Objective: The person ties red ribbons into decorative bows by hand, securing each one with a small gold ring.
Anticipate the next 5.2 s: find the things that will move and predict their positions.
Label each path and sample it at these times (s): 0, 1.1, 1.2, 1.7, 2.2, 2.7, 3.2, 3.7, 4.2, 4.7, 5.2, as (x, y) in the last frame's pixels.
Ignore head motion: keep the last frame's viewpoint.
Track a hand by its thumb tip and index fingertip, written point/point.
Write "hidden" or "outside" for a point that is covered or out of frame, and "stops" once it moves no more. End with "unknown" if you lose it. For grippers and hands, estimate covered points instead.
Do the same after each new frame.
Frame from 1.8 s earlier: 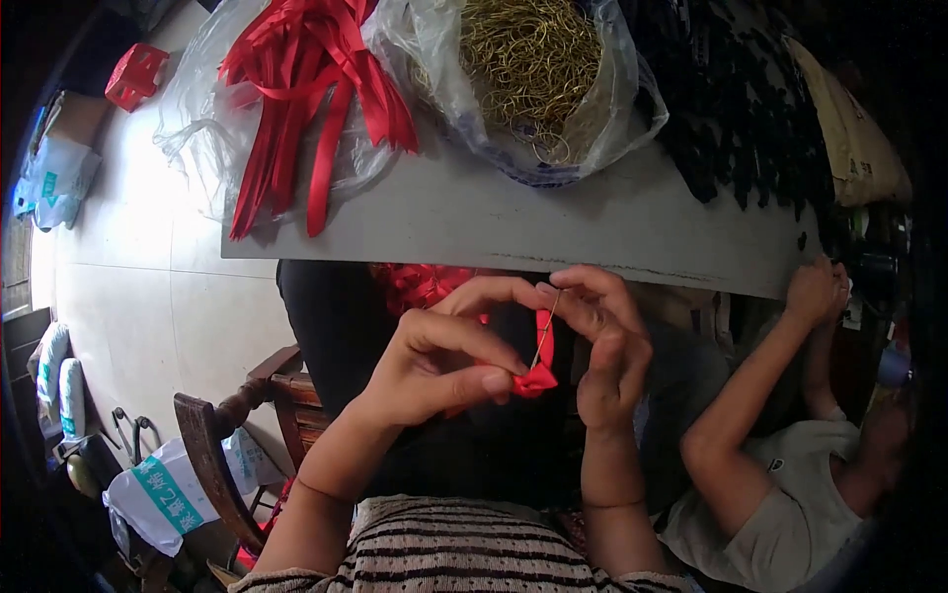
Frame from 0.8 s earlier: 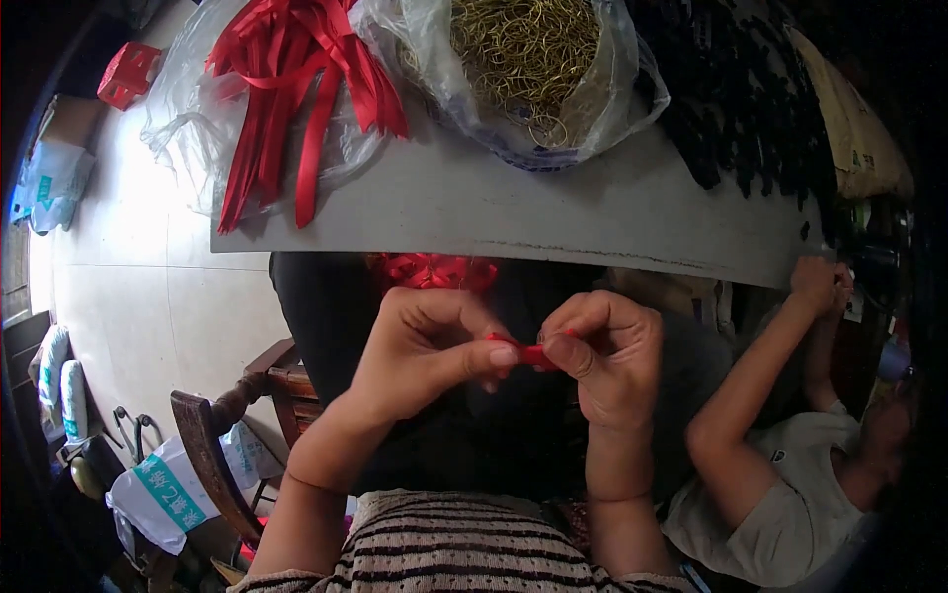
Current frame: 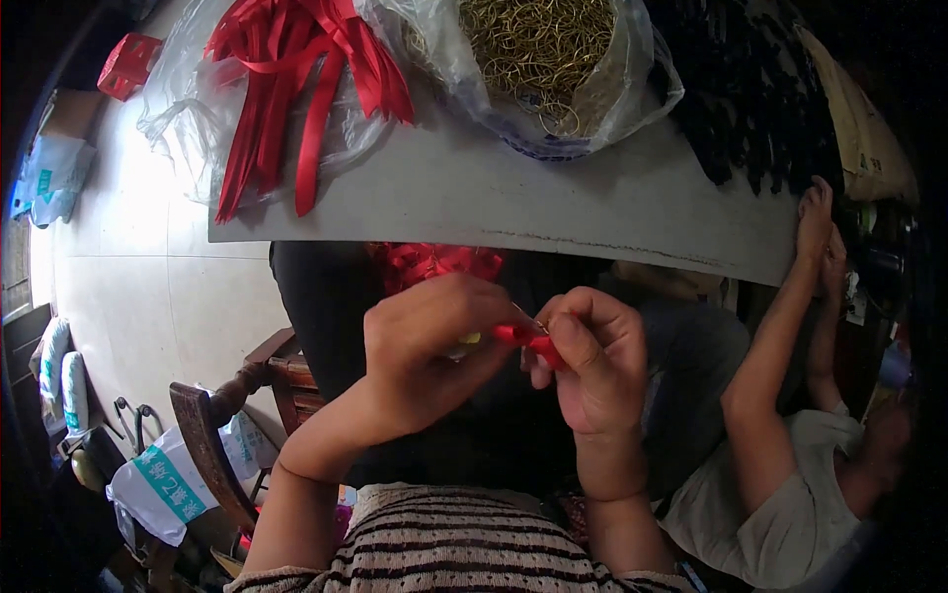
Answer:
red satin ribbon: (533, 341) (505, 325) (506, 324) (535, 342) (503, 339) hidden hidden hidden hidden hidden hidden
red satin ribbon: (320, 110) (320, 110) (320, 110) (320, 110) (320, 110) (318, 111) (388, 124) (385, 215) (382, 106) (392, 110) (399, 233)
small gold ring: (527, 317) hidden hidden hidden (506, 324) hidden hidden hidden hidden hidden hidden
left hand: (510, 329)/(512, 313) (519, 347)/(523, 329) (520, 343)/(526, 327) (525, 343)/(516, 353) (497, 334)/(489, 326) (410, 329)/(413, 317) (406, 316)/(408, 304) (291, 97)/(351, 73) (252, 34)/outside (390, 251)/(384, 177) (386, 202)/(423, 201)
right hand: (556, 325)/(542, 335) (528, 356)/(525, 347) (527, 368)/(526, 353) (541, 343)/(553, 335) (517, 337)/(524, 342) (340, 218)/(324, 195) (436, 211)/(416, 194) (510, 380)/(510, 370) (424, 209)/(411, 183) (451, 208)/(447, 191) (444, 426)/(443, 423)

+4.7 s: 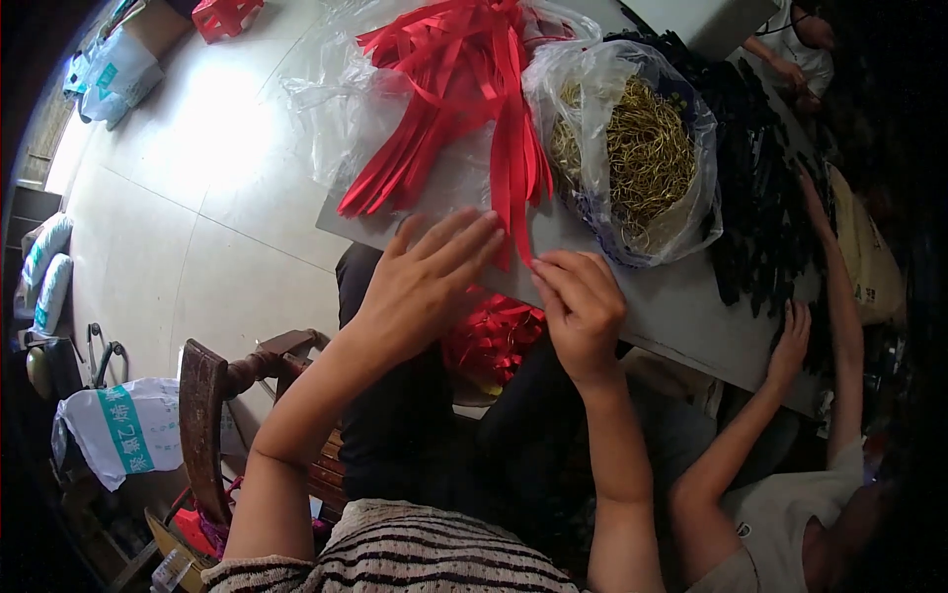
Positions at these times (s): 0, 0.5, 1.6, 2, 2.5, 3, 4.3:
red satin ribbon: (518, 185) (516, 288) (548, 393) (559, 397) (602, 368) (576, 374) (544, 408)
left hand: (476, 297)/(498, 238) (515, 262)/(534, 269) (533, 378)/(543, 371) (546, 389)/(564, 385) (542, 410)/(565, 379) (544, 404)/(561, 350) (532, 370)/(535, 355)
right hand: (540, 279)/(544, 266) (488, 452)/(489, 449) (544, 403)/(559, 381) (578, 371)/(586, 359) (648, 337)/(655, 331) (560, 398)/(566, 375) (552, 455)/(560, 445)

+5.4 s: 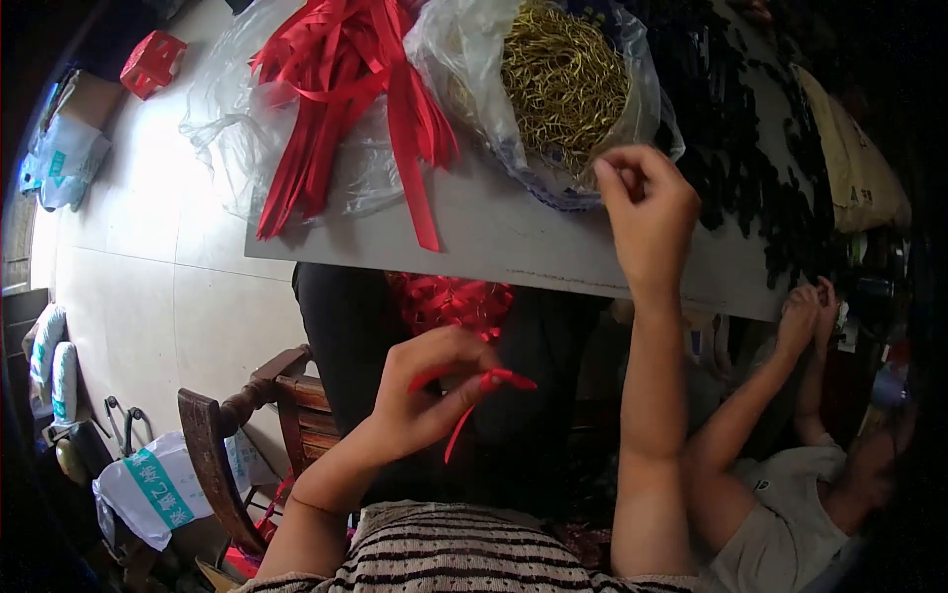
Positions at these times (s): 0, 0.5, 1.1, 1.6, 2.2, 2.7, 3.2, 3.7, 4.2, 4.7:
red satin ribbon: (489, 380) (491, 331) (527, 388) (521, 364) (519, 409) (516, 422) (529, 440) (527, 414) (525, 411) (539, 408)
small gold ring: hidden (530, 343) (543, 354) (522, 337) (529, 390) (525, 407) (539, 423) (540, 401) (539, 385) (547, 382)
left hand: (487, 386)/(489, 369) (496, 354)/(502, 336) (529, 396)/(540, 380) (513, 362)/(513, 346) (511, 420)/(520, 392) (499, 432)/(523, 407) (489, 437)/(533, 421) (515, 423)/(534, 397) (516, 418)/(516, 401) (519, 417)/(528, 404)
right hand: (604, 164)/(609, 164) (556, 360)/(555, 338) (551, 328)/(546, 323) (544, 383)/(548, 363) (526, 410)/(543, 401) (525, 421)/(543, 416) (538, 438)/(555, 429) (534, 412)/(550, 404) (533, 405)/(546, 399) (589, 404)/(545, 361)

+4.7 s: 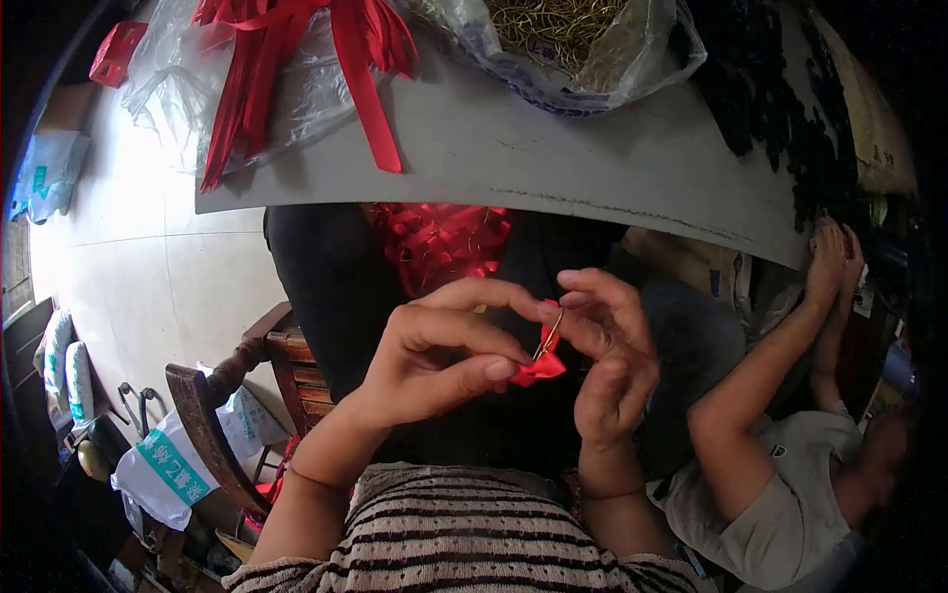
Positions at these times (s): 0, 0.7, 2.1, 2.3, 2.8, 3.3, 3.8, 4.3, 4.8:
red satin ribbon: (539, 368) (546, 342) (520, 349) (517, 366) (505, 328) (509, 354) hidden hidden hidden
red satin ribbon: (361, 86) (361, 86) (361, 86) (361, 86) (361, 86) (361, 86) (361, 86) (390, 95) (397, 248)
small gold ring: (550, 334) (535, 326) (522, 333) (522, 356) hidden hidden hidden hidden hidden
left hand: (515, 377)/(526, 360) (527, 360)/(514, 338) (510, 351)/(487, 359) (494, 363)/(467, 373) (516, 340)/(513, 326) (497, 346)/(476, 356) (417, 298)/(421, 277) (423, 295)/(434, 284) (369, 87)/(436, 93)
right hand: (602, 366)/(548, 307) (539, 336)/(567, 328) (543, 321)/(555, 327) (544, 343)/(561, 346) (510, 365)/(521, 347) (521, 343)/(535, 337) (419, 205)/(431, 182) (462, 201)/(460, 182) (469, 397)/(470, 390)

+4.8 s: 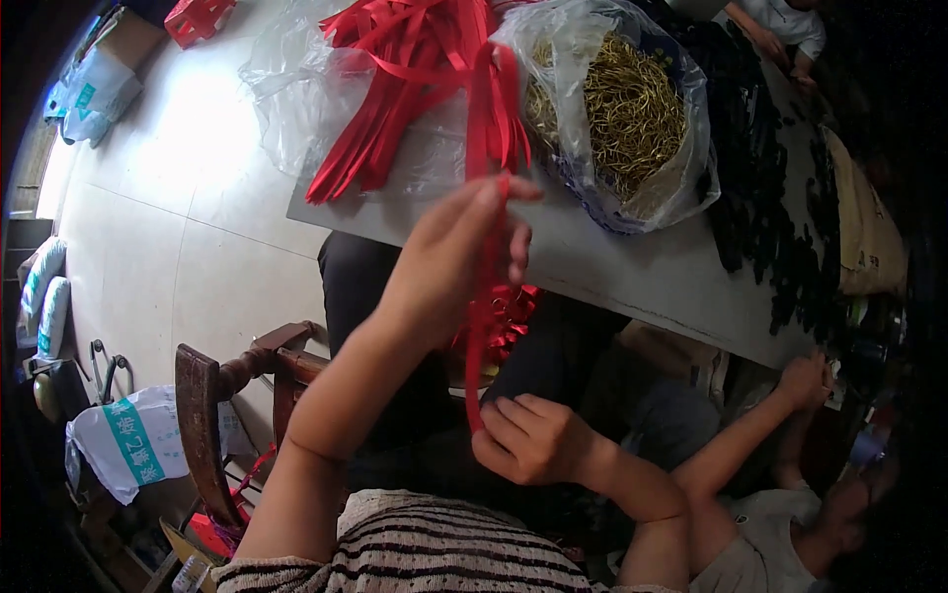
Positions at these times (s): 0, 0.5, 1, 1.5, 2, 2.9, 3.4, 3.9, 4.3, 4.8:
red satin ribbon: (481, 304) (520, 363) (535, 381) (538, 395) (552, 375) (534, 408) (533, 434) (549, 413) (538, 391) (527, 394)
left hand: (496, 179)/(534, 197) (535, 379)/(509, 409) (518, 386)/(529, 385) (526, 388)/(538, 396) (524, 398)/(545, 360) (525, 420)/(539, 396) (531, 436)/(535, 429) (523, 419)/(541, 406) (526, 403)/(533, 384) (518, 396)/(520, 386)
right hand: (490, 437)/(492, 431) (539, 411)/(542, 404) (519, 421)/(533, 404) (553, 380)/(565, 369) (591, 369)/(615, 356) (544, 412)/(549, 396) (555, 412)/(554, 407) (557, 393)/(562, 382) (554, 403)/(557, 394) (611, 198)/(614, 184)

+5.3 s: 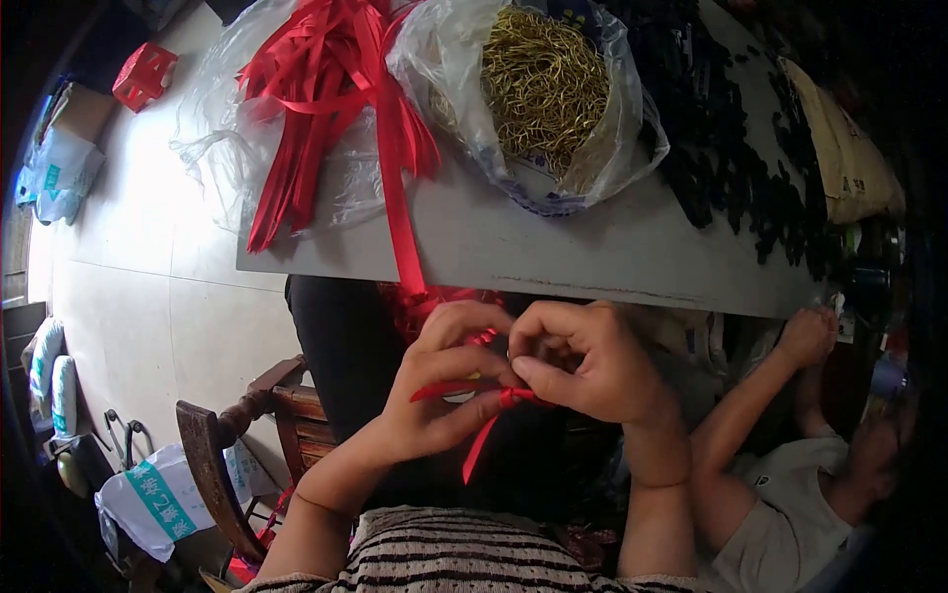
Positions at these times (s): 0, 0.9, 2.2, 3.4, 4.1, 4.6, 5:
red satin ribbon: (502, 397) (512, 409) (512, 381) (519, 370) (517, 377) (521, 373) (526, 372)
small gold ring: (511, 357) (524, 382) (521, 360) (516, 359) (515, 367) (519, 363) (525, 362)
left hand: (509, 398)/(507, 377) (512, 398)/(513, 390) (507, 382)/(495, 362) (507, 375)/(503, 364) (503, 378)/(497, 377) stops
right hand: (528, 356)/(527, 351) (537, 354)/(529, 349) (520, 387)/(535, 378) (544, 371)/(534, 362) (526, 369)/(534, 367) (533, 363)/(539, 361) (536, 358)/(538, 357)

